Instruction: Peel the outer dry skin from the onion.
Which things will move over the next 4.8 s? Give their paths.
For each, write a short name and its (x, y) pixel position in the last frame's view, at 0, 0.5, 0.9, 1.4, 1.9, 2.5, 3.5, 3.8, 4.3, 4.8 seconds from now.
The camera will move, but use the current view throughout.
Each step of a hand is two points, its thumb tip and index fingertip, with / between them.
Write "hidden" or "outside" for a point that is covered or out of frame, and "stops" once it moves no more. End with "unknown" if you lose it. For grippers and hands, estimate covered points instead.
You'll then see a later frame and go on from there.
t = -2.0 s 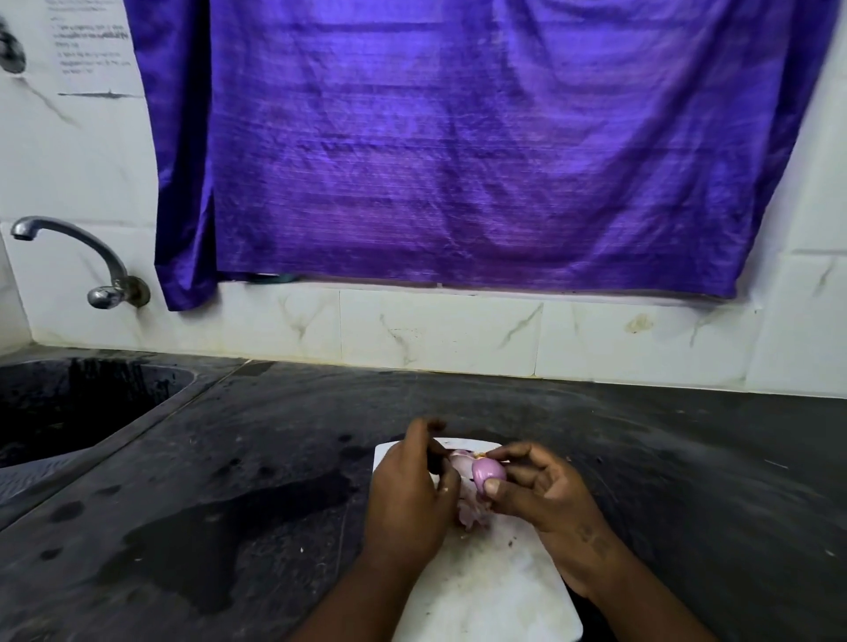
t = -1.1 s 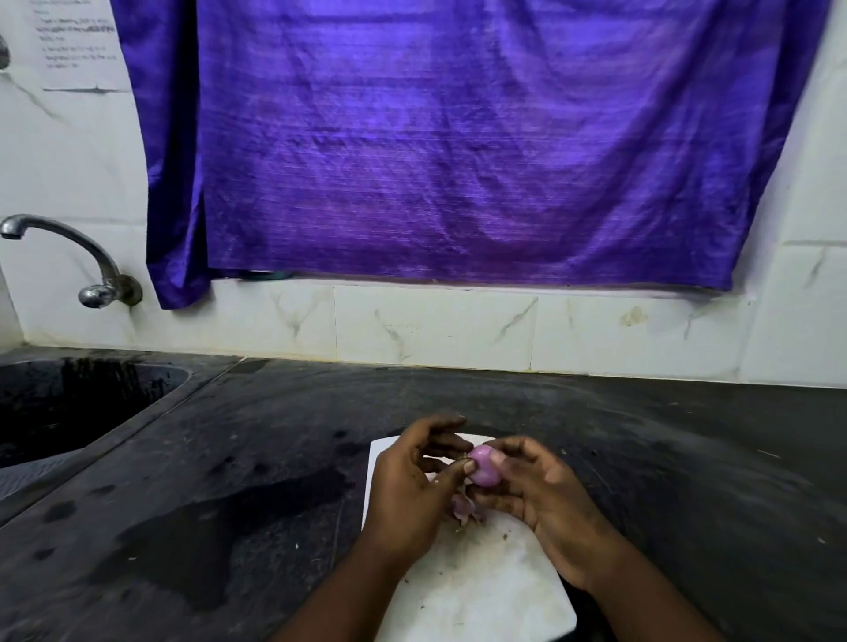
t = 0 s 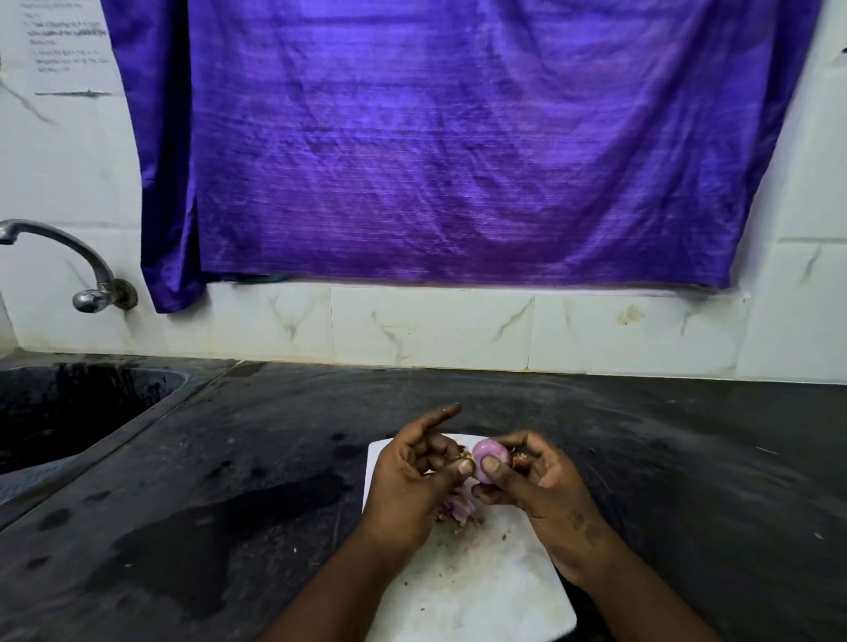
small red onion: (490, 459) (502, 447) (489, 461) (515, 446) (491, 458) (500, 455) (483, 469) (487, 468) (483, 473) (485, 474)
left hand: (470, 469)/(458, 411) (455, 457)/(466, 439) (458, 463)/(463, 424) (473, 478)/(479, 428) (474, 473)/(465, 425) (459, 458)/(455, 419) (458, 461)/(462, 461) (451, 465)/(469, 427) (462, 470)/(465, 410) (464, 475)/(462, 404)
right hand: (486, 465)/(487, 447) (499, 449)/(500, 440) (481, 471)/(485, 449) (510, 443)/(518, 445) (492, 454)/(488, 455) (489, 464)/(500, 447) (473, 489)/(470, 452) (482, 480)/(475, 436) (476, 483)/(468, 449) (479, 487)/(471, 448)

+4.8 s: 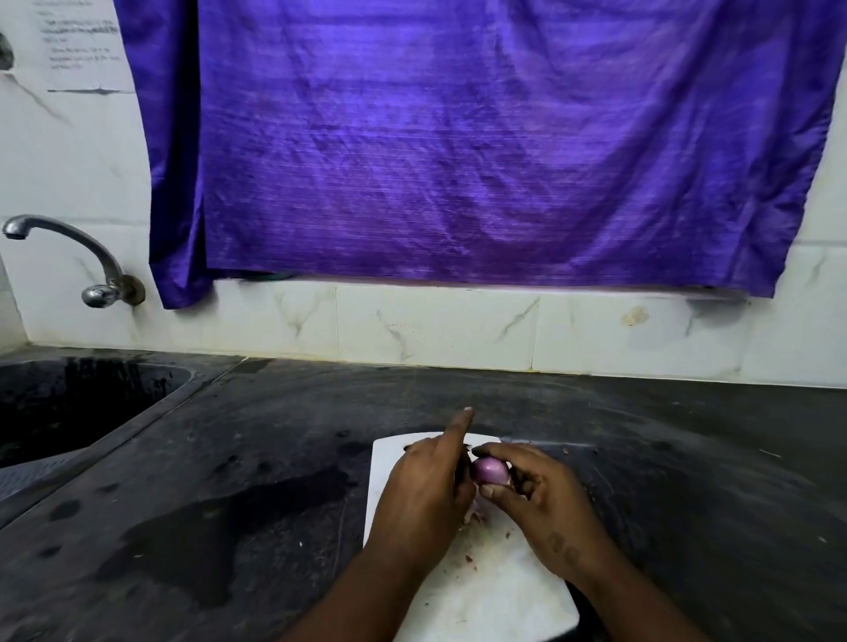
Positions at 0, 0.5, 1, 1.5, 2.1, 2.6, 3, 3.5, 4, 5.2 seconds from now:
small red onion: (490, 473) (492, 466) (491, 466) (488, 468) (487, 467) (486, 464) (491, 464) (488, 465) (490, 466) (494, 454)
left hand: (469, 473)/(468, 403) (460, 466)/(462, 406) (458, 467)/(456, 402) (456, 458)/(456, 420) (459, 464)/(465, 426) (460, 459)/(461, 428) (453, 463)/(475, 422) (452, 458)/(459, 420) (456, 469)/(469, 427) (459, 460)/(470, 427)
right hand: (484, 485)/(475, 447) (489, 480)/(479, 446) (481, 483)/(478, 450) (483, 483)/(478, 453) (479, 470)/(483, 439) (481, 487)/(485, 444) (483, 479)/(488, 441) (483, 493)/(487, 447) (482, 492)/(486, 446) (491, 475)/(496, 432)

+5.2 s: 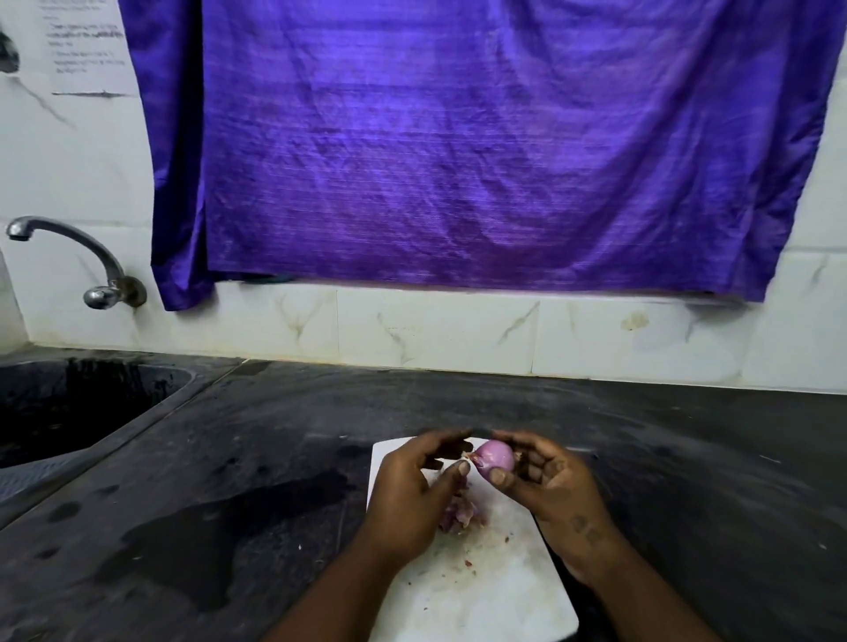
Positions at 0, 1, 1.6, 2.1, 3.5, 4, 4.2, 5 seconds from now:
small red onion: (494, 458) (521, 444) (490, 464) (525, 443) (486, 478) (500, 458) stops
left hand: (459, 463)/(470, 431) (480, 478)/(476, 415) (460, 468)/(467, 420) (463, 479)/(496, 445) (468, 458)/(468, 425) (477, 453)/(477, 430) (498, 495)/(481, 426) (452, 449)/(471, 445)
right hand: (491, 479)/(496, 436) (509, 461)/(517, 426) (486, 490)/(490, 441) (509, 451)/(521, 424) (480, 493)/(491, 458) (502, 460)/(502, 432) (504, 459)/(501, 443) (505, 453)/(511, 453)

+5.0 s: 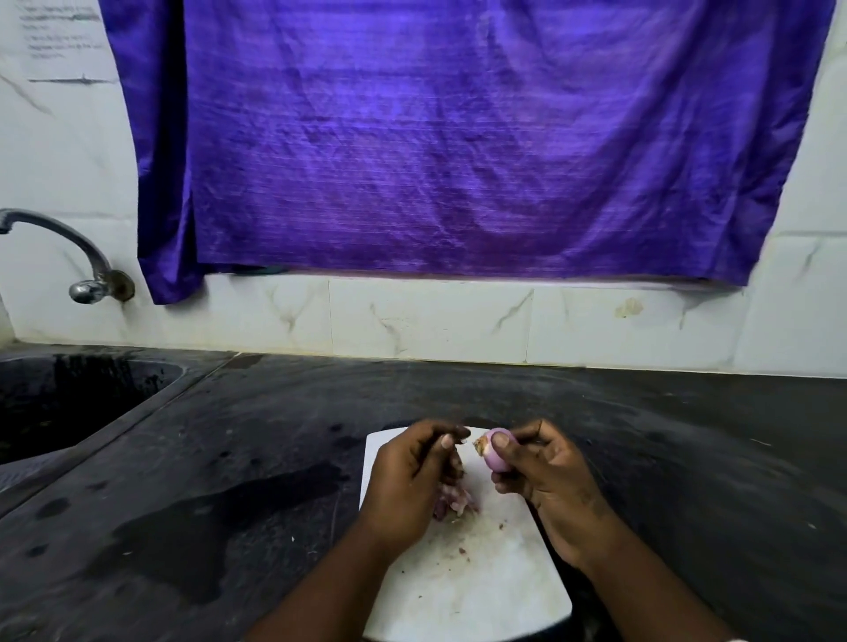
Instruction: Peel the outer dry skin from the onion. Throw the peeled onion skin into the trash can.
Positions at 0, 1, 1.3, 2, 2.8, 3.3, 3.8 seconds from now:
small red onion: (498, 449) (479, 439) (476, 446) (506, 455) (451, 473) (444, 467) (63, 596)
pile of onion skins: (453, 500) (456, 494) (451, 510) hidden hidden (404, 498) outside
left hand: (444, 438)/(463, 434) (425, 408)/(458, 440) (421, 425)/(460, 444) (477, 507)/(482, 477) (462, 489)/(475, 501) (392, 459)/(419, 459) outside
right hand: (498, 441)/(503, 441) (472, 408)/(461, 430) (474, 418)/(464, 438) (513, 429)/(501, 442) (459, 443)/(441, 470) (465, 444)/(420, 439) (82, 546)/outside

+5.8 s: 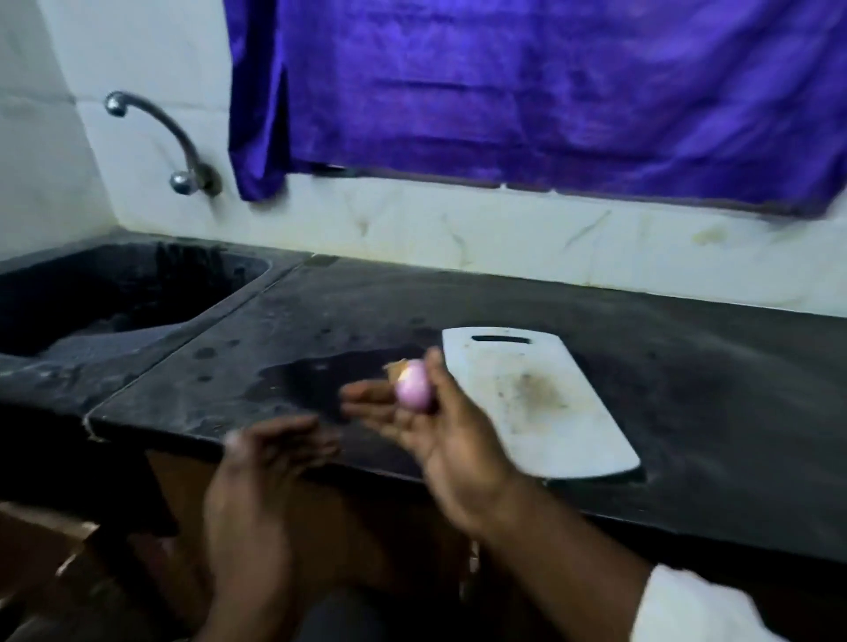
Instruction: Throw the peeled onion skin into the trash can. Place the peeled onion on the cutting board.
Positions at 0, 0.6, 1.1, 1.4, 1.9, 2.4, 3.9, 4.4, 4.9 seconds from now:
small red onion: (413, 384) (537, 316) (564, 331) (517, 367) (430, 398) (61, 639) (530, 361) (520, 374) (520, 375)
left hand: (266, 386)/(336, 394) (468, 309)/(507, 315) (422, 334)/(462, 341) (451, 343)/(476, 344) (261, 395)/(334, 356) outside (508, 360)/(516, 355) (506, 381)/(510, 373) (504, 380)/(510, 375)
right hand: (430, 355)/(390, 379) (543, 293)/(517, 312) (574, 304)/(538, 324) (531, 344)/(495, 361) (450, 378)/(391, 372) (67, 596)/(36, 637) (540, 386)/(543, 356) (528, 391)/(526, 369) (533, 384)/(528, 366)

